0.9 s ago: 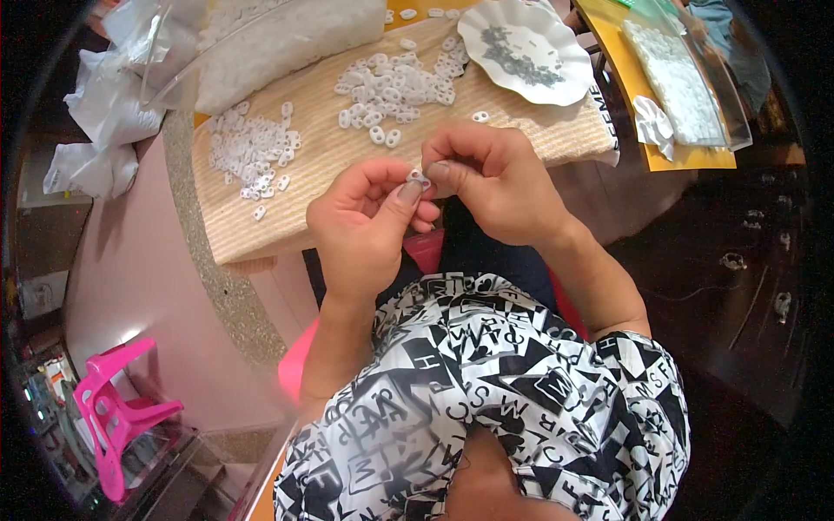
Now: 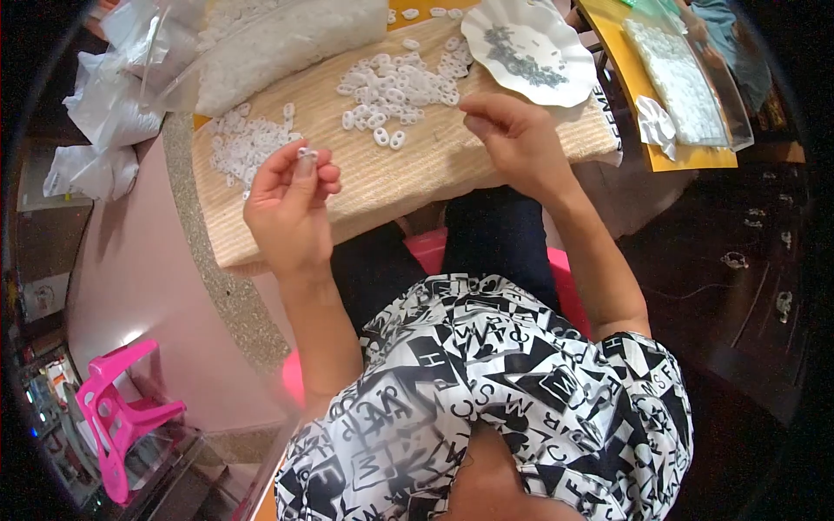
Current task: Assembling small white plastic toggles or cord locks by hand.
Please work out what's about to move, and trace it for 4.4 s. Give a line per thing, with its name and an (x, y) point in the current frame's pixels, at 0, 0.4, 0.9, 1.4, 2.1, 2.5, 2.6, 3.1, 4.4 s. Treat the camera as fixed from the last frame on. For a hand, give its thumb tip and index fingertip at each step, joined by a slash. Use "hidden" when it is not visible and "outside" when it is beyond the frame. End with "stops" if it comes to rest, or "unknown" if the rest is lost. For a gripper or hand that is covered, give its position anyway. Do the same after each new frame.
small white plastic cord lock plunger: (308, 154) (295, 156) (309, 154) (406, 172) (425, 180) (429, 183) (429, 185) (434, 188) (443, 207)
white oval two-hole cord lock shell: (397, 138) (397, 138) (396, 141) (427, 162) (460, 148) (449, 173) (448, 176) (454, 168) (457, 194)
left hand: (310, 162)/(305, 141) (295, 162)/(292, 145) (308, 162)/(305, 145) (398, 176)/(404, 158) (419, 187)/(421, 167) (424, 190)/(427, 171) (425, 191)/(428, 173) (431, 195)/(434, 176) (446, 215)/(440, 181)
right hand: (468, 124)/(461, 108) (444, 114)/(436, 106) (411, 144)/(409, 136) (440, 169)/(434, 159) (461, 154)/(452, 150) (455, 175)/(441, 166) (459, 176)/(444, 166) (465, 168)/(453, 164) (459, 196)/(456, 191)

